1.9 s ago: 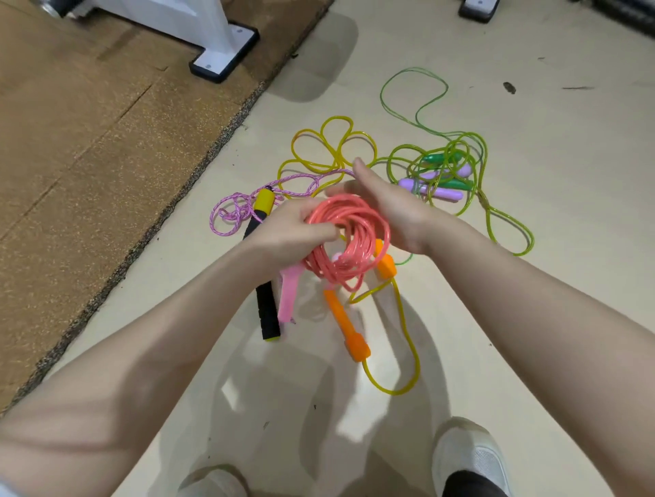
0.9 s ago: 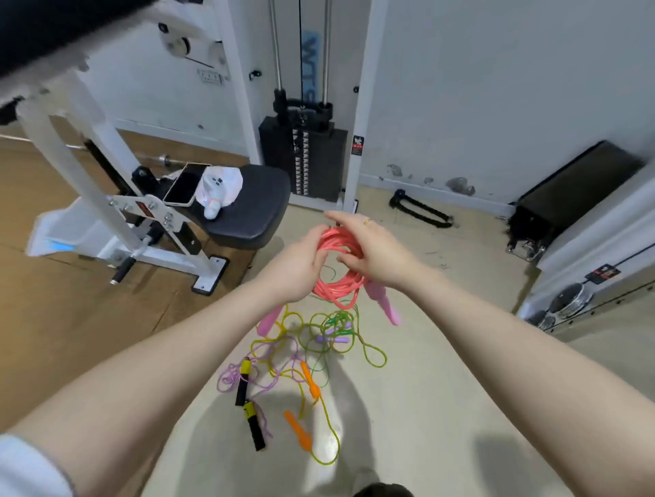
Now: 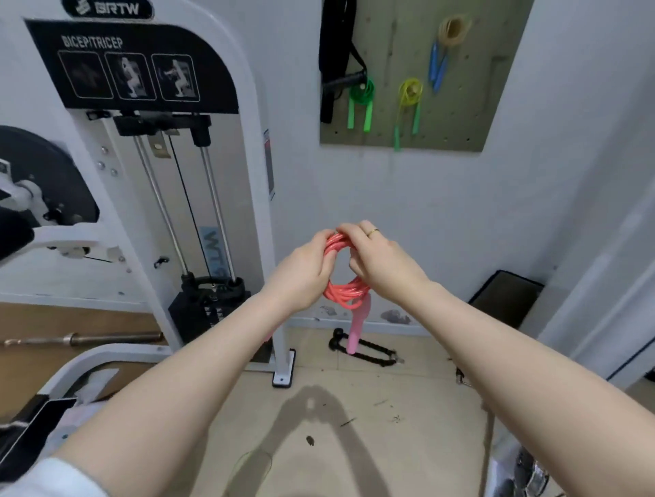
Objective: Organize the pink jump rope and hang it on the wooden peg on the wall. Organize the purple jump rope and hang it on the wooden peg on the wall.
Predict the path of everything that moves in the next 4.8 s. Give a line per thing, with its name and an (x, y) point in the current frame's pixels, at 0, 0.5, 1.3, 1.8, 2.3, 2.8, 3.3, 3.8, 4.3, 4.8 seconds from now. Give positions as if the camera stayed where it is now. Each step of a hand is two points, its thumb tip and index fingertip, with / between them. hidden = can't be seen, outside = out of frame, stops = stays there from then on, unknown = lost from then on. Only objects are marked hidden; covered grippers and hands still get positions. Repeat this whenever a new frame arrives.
pink jump rope with pink handles: (346, 277) (392, 145) (508, 64) (492, 71) (491, 66) hidden hidden hidden hidden hidden
left hand: (335, 243)/(337, 226) (392, 136)/(390, 127) (503, 50)/(512, 36) (486, 60)/(487, 48) (464, 92)/(466, 77) (312, 214)/(313, 210) (207, 380)/(205, 381) (71, 436)/(70, 437) outside outside
right hand: (356, 251)/(338, 226) (395, 134)/(396, 123) (519, 50)/(519, 33) (501, 55)/(501, 41) (490, 88)/(503, 70) (343, 198)/(335, 204) (227, 328)/(230, 340) (134, 370)/(139, 381) outside outside

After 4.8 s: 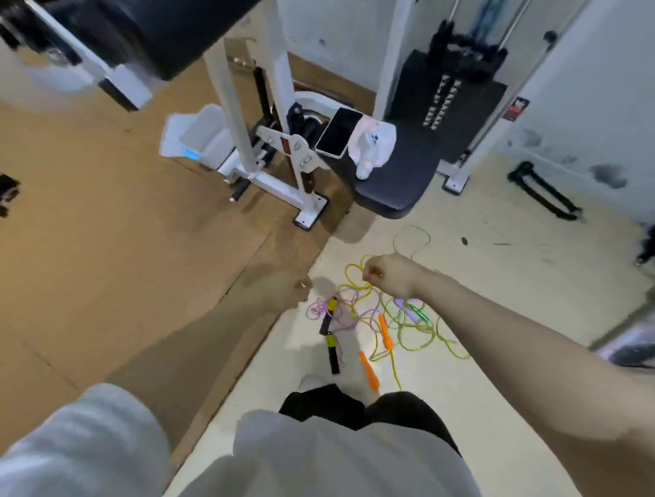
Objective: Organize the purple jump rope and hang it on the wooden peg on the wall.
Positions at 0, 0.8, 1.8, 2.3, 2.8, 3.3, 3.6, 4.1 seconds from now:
purple jump rope with black and yellow handles: (332, 318) (330, 318) (325, 321) (315, 320) (322, 319) (311, 327) (310, 326) (316, 328)
left hand: (304, 286)/(308, 289) (306, 348)/(309, 345) (321, 341)/(322, 347) (298, 312)/(295, 298) (293, 326)/(287, 336) (309, 333)/(319, 331) (304, 329)/(310, 318) (309, 334)/(323, 354)
right hand: (372, 273)/(370, 279) (332, 362)/(334, 361) (331, 339)/(334, 341) (316, 353)/(318, 362) (368, 338)/(364, 340) (327, 351)/(325, 354) (300, 363)/(298, 365) (338, 326)/(333, 330)

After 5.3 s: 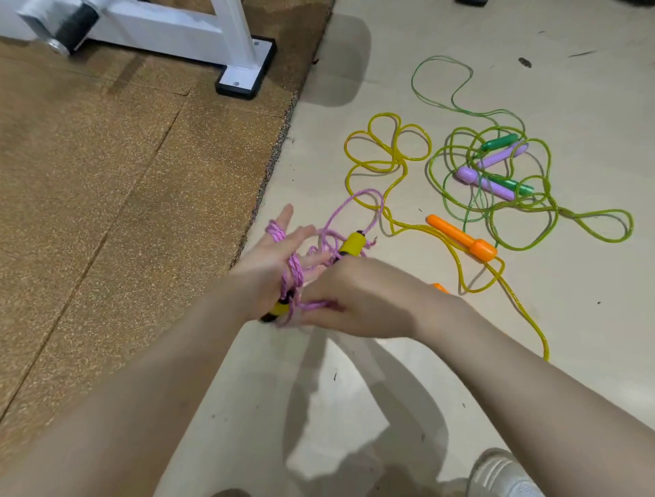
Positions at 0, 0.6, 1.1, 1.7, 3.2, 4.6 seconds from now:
purple jump rope with black and yellow handles: (305, 262) (296, 251) (325, 276) (303, 257) (326, 209) outside
left hand: (308, 227)/(299, 204) (281, 187)/(277, 152) (343, 225)/(389, 275) (284, 236)/(255, 208) (360, 230)/(327, 234) outside
right hand: (292, 312)/(311, 313) (358, 322)/(340, 326) (363, 214)/(368, 234) (372, 256)/(365, 271) (334, 215)/(324, 204) outside

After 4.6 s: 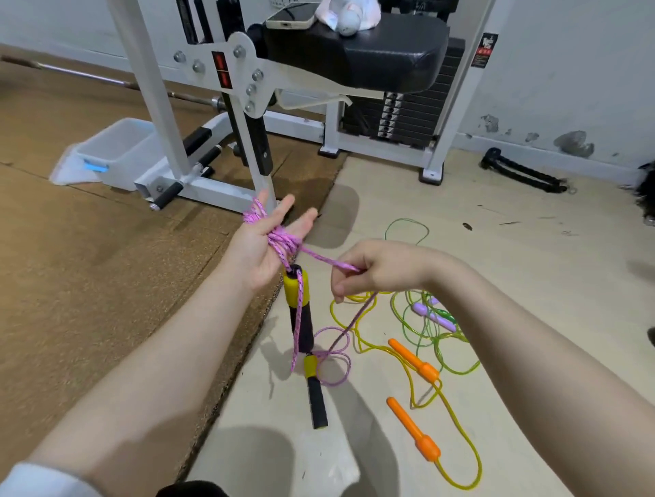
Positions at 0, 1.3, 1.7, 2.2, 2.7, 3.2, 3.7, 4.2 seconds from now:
purple jump rope with black and yellow handles: (291, 266) (249, 276) (300, 307) (254, 275) (285, 300) (307, 321) (265, 275) (325, 299)
left hand: (288, 216)/(275, 192) (229, 229)/(224, 227) (309, 260)/(352, 314) (257, 244)/(241, 224) (295, 271)/(290, 251) (310, 273)/(364, 321) (274, 237)/(271, 230) (330, 256)/(360, 280)
right hand: (336, 291)/(338, 300) (334, 308)/(355, 316) (344, 195)/(355, 209) (339, 288)/(338, 294) (341, 164)/(314, 173) (379, 180)/(378, 191) (322, 304)/(321, 315) (330, 242)/(341, 255)

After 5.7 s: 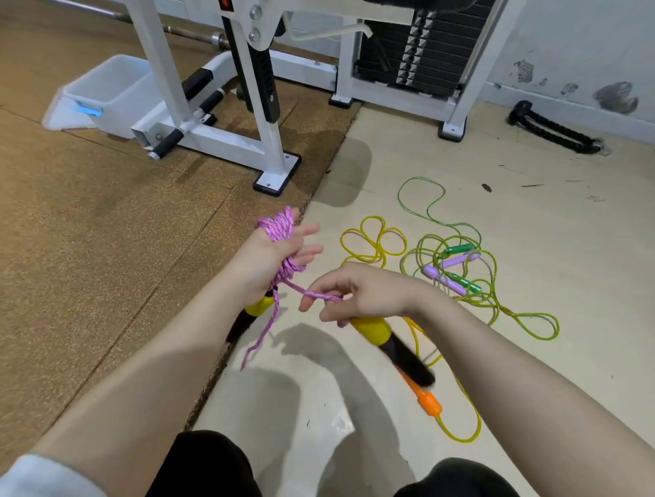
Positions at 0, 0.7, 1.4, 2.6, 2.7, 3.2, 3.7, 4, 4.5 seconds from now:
purple jump rope with black and yellow handles: (285, 256) (311, 291) (359, 266) hidden hidden hidden hidden hidden hidden
left hand: (302, 239)/(299, 213) (323, 208)/(360, 282) (396, 182)/(376, 237) unknown
right hand: (319, 312)/(301, 306) (308, 296)/(297, 225) (359, 248)/(357, 224) unknown

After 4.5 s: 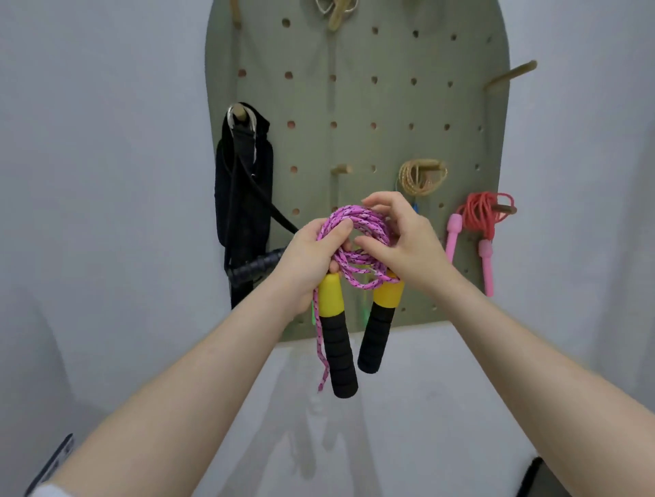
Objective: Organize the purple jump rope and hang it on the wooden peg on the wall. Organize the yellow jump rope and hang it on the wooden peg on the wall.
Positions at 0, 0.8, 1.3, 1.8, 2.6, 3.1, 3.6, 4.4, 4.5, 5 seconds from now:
purple jump rope with black and yellow handles: (356, 254) (340, 184) (353, 181) (348, 183) (346, 190) (346, 190) hidden hidden hidden hidden
left hand: (349, 221)/(352, 235) (331, 160)/(337, 161) (347, 150)/(353, 155) (338, 151)/(344, 165) (327, 192)/(320, 166) outside unknown
right hand: (354, 237)/(361, 206) (341, 156)/(339, 150) (353, 160)/(357, 150) (343, 157)/(346, 152) (365, 184)/(358, 162) (238, 484)/outside unknown

